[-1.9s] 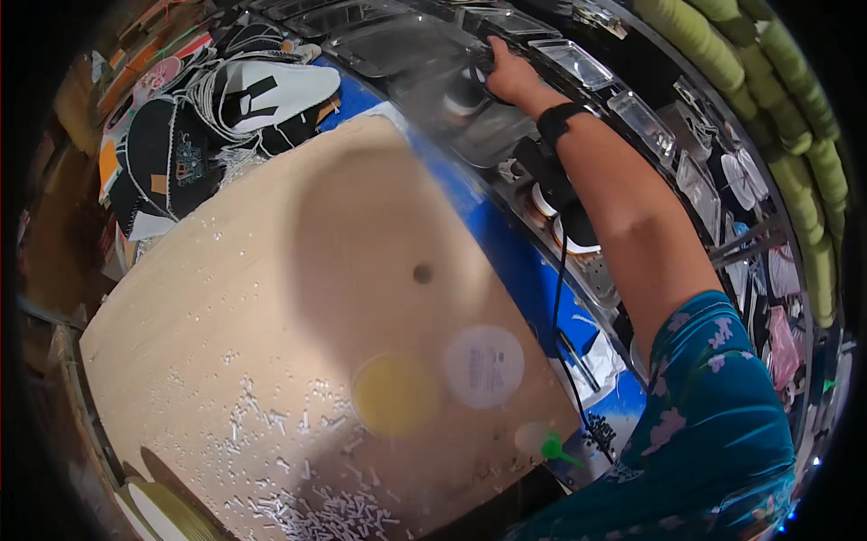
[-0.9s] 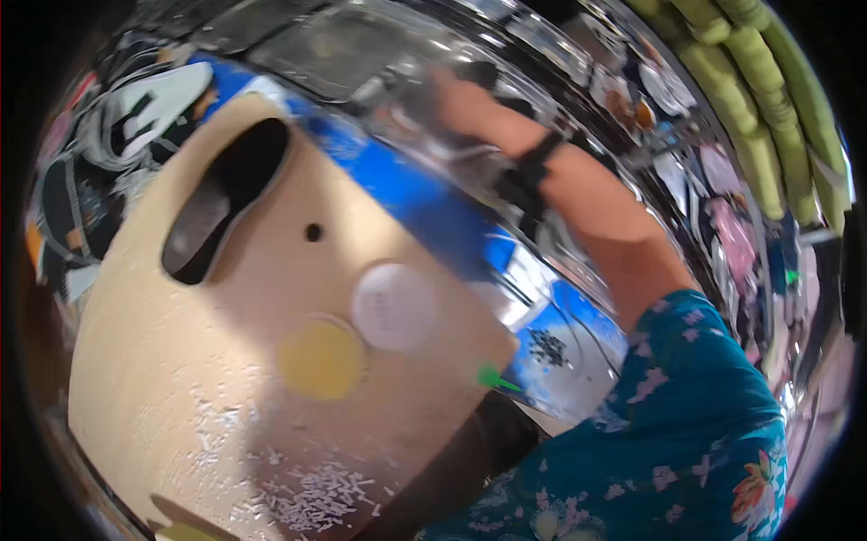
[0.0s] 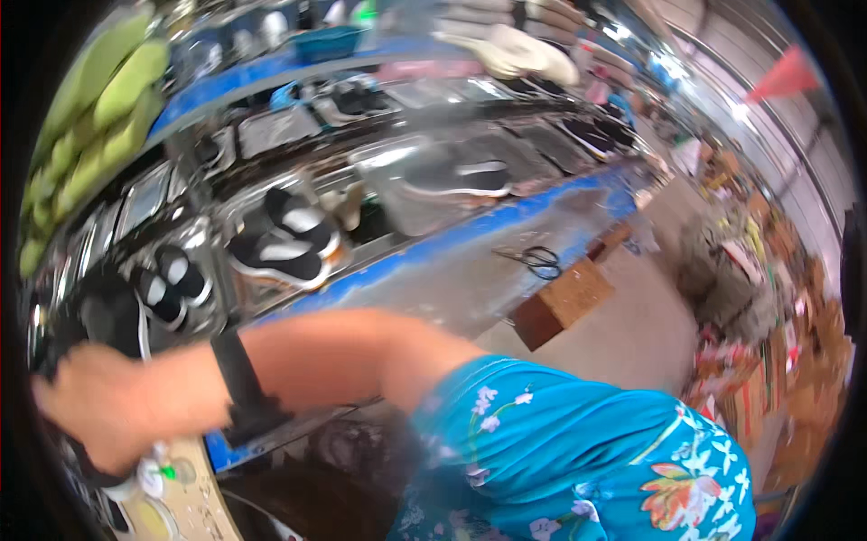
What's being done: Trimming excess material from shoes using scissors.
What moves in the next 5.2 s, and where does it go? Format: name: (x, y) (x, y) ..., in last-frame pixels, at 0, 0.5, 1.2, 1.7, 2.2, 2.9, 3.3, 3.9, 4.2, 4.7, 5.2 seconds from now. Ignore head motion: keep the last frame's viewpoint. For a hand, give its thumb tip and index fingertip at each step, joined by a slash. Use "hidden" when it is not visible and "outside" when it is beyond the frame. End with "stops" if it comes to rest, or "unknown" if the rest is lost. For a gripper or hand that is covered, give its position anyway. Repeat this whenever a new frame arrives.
pair of black shoes with orange soles: (95, 457) (274, 540) outside outside outside outside outside outside outside hidden hidden
left hand: outside (309, 540)/(298, 512) outside outside outside outside outside outside unknown
right hand: (107, 448)/(73, 405) outside outside outside outside outside outside outside outside outside outside

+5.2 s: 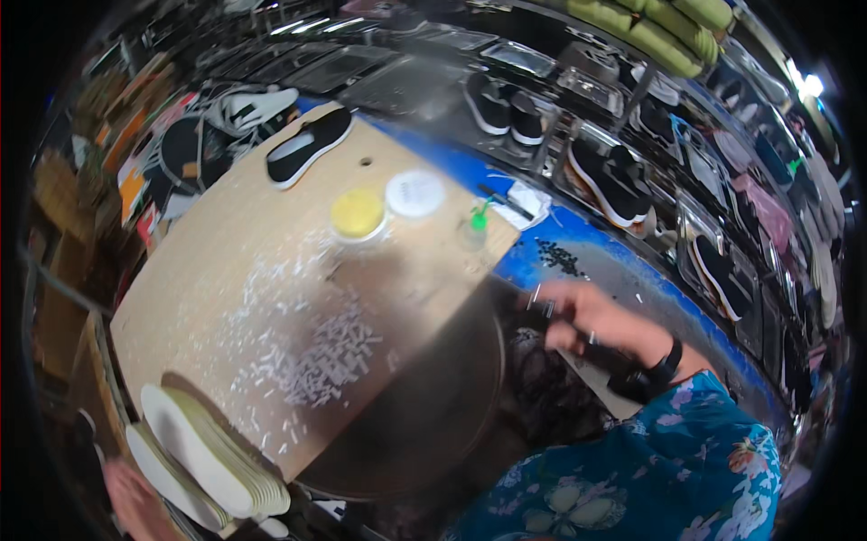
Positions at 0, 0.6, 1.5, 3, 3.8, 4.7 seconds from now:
black-handled scissors: (539, 308) (532, 439) outside (541, 470) (514, 517) (514, 533)
pair of black shoes with black soles: (504, 108) (490, 102) (390, 452) (405, 522) outside (350, 527)
left hand: (116, 482)/(115, 461) (438, 450)/(432, 449) outside/(371, 517) outside outside outside/(396, 530)
right hand: (539, 342)/(522, 299) (503, 110)/(494, 86) outside (559, 483)/(529, 464) (538, 526)/(509, 508) (541, 537)/(518, 524)

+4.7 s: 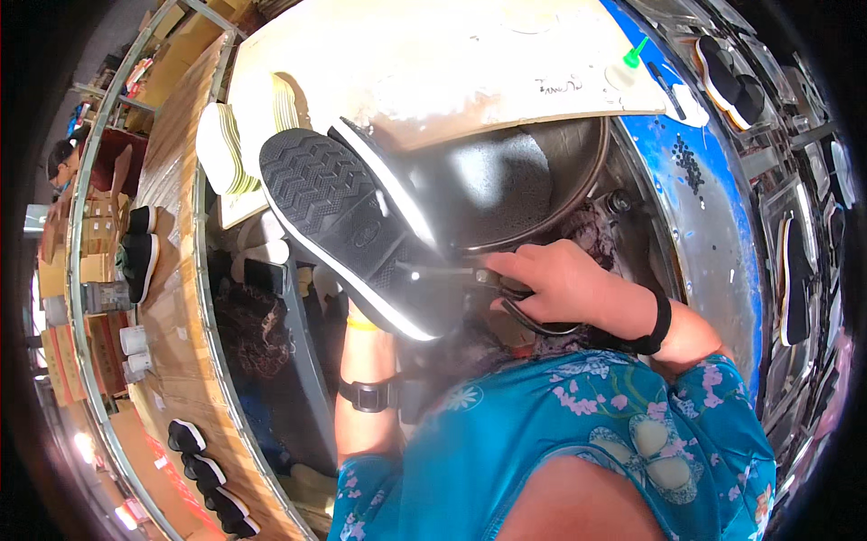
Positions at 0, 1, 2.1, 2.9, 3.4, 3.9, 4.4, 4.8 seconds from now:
black-handled scissors: (485, 277) (576, 231) (583, 210) (553, 188) (576, 308) (487, 350) (663, 134) (684, 45)
pair of black shoes with black soles: (352, 230) (437, 172) (456, 160) (454, 159) (427, 233) (210, 389) hidden hidden
pair of black shoes with orange soles: (732, 81) (732, 81) (732, 81) (732, 81) (732, 81) (732, 81) (732, 81) (698, 4)
left hand: (384, 211)/(389, 195) (484, 180)/(477, 184) (479, 175)/(483, 182) (454, 189)/(454, 193) (422, 262)/(399, 264) (198, 399)/(206, 404) (281, 196)/(284, 189) (462, 189)/(458, 185)
right hand: (504, 314)/(498, 271) (577, 249)/(565, 241) (585, 222)/(568, 230) (543, 205)/(548, 207) (592, 338)/(569, 311) (504, 381)/(489, 343) (648, 141)/(634, 99) (711, 15)/outside

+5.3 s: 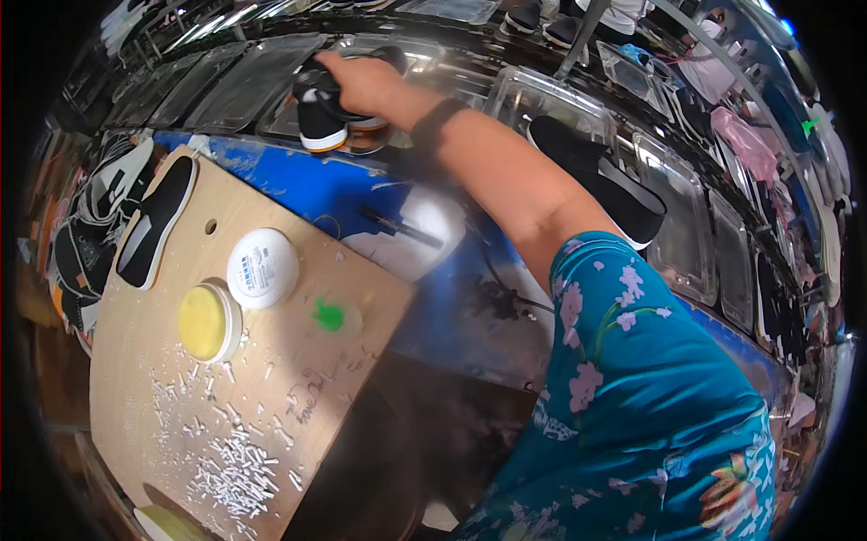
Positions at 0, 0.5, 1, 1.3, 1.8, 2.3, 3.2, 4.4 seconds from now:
black-handled scissors: (320, 89) (302, 11) (267, 340) (334, 536) outside outside outside outside
pair of black shoes with orange soles: (345, 101) (336, 60) outside outside outside outside outside outside
left hand: outside outside/(350, 538) outside outside outside outside outside outside
right hand: (335, 95)/(317, 63) (318, 48)/outside outside outside outside outside outside outside

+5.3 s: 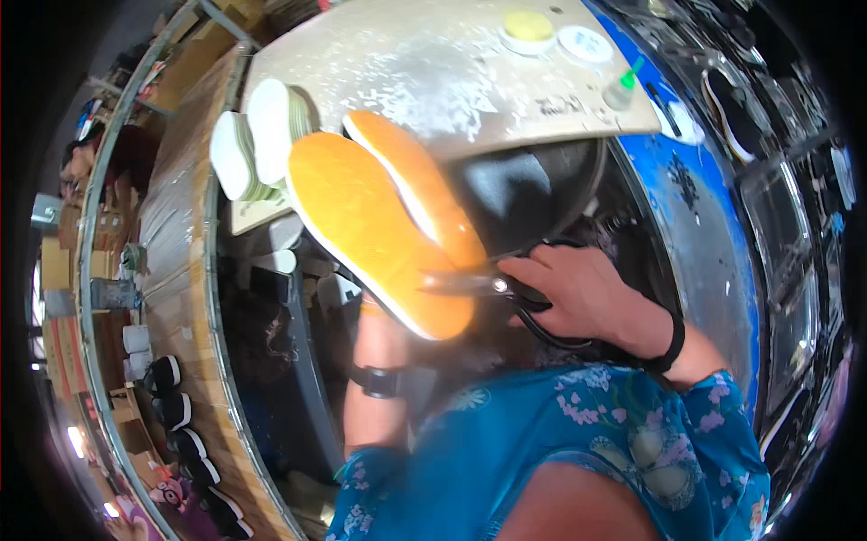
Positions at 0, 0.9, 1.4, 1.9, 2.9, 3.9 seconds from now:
black-handled scissors: (501, 285) (601, 115) (737, 67) (802, 82) hidden outside
single black shoe with orange sole: outside outside outside outside (633, 147) (385, 49)
pair of black shoes with orange soles: (386, 227) (141, 142) hidden hidden hidden hidden
single black shoe with orange sole: (733, 114) (733, 114) (723, 74) (757, 91) (833, 250) outside
left hand: (398, 216)/(403, 212) (145, 188)/(148, 187) outside outside (684, 169)/(688, 141) (342, 33)/(352, 26)
right hand: (519, 320)/(506, 264) (578, 123)/(580, 90) (743, 88)/(743, 58) (788, 77)/(791, 71) unknown

